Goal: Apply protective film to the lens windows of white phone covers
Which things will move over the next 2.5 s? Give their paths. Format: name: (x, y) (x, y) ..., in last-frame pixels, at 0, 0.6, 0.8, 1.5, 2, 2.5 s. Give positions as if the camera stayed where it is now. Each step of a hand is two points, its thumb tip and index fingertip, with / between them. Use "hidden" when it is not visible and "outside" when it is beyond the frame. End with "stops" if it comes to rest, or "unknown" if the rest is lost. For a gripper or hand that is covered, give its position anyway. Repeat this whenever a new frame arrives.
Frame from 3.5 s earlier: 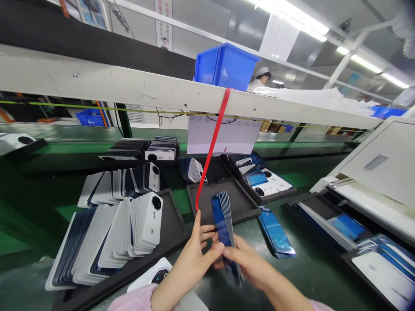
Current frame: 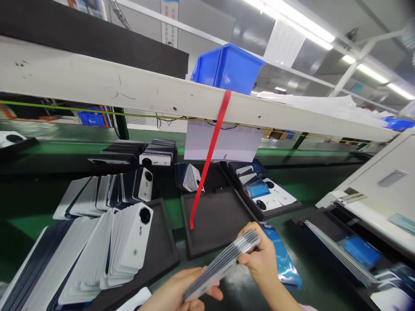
stack of white phone covers with blue inner film: (222, 264) (211, 245) (207, 247) (211, 240) (212, 257) (220, 253)
left hand: (210, 262)/(212, 284) (192, 248)/(186, 267) (180, 237)/(173, 256) (172, 234)/(186, 254) (197, 252)/(201, 252) (213, 300)/(216, 258)
right hand: (237, 242)/(242, 242) (230, 236)/(228, 231) (217, 260)/(220, 247) (220, 255)/(221, 242) (241, 244)/(226, 238) (216, 248)/(212, 228)

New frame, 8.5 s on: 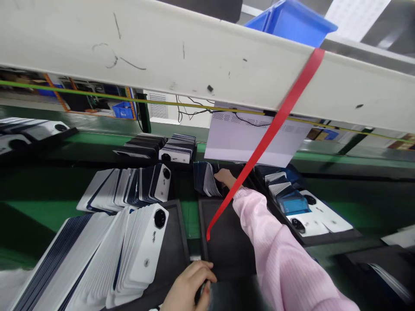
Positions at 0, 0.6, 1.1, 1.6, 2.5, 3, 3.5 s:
stack of white phone covers with blue inner film: (219, 176) (220, 176) (224, 178) (231, 180) hidden hidden (222, 179)
left hand: (201, 284)/(216, 285) (201, 286)/(215, 286) (201, 285)/(215, 285) (201, 286)/(215, 287) (201, 285)/(216, 286) (202, 286)/(216, 284) (211, 283)/(217, 283)
right hand: (209, 169)/(210, 167) (216, 174)/(219, 171) (221, 176)/(224, 173) (225, 171)/(224, 173) unknown

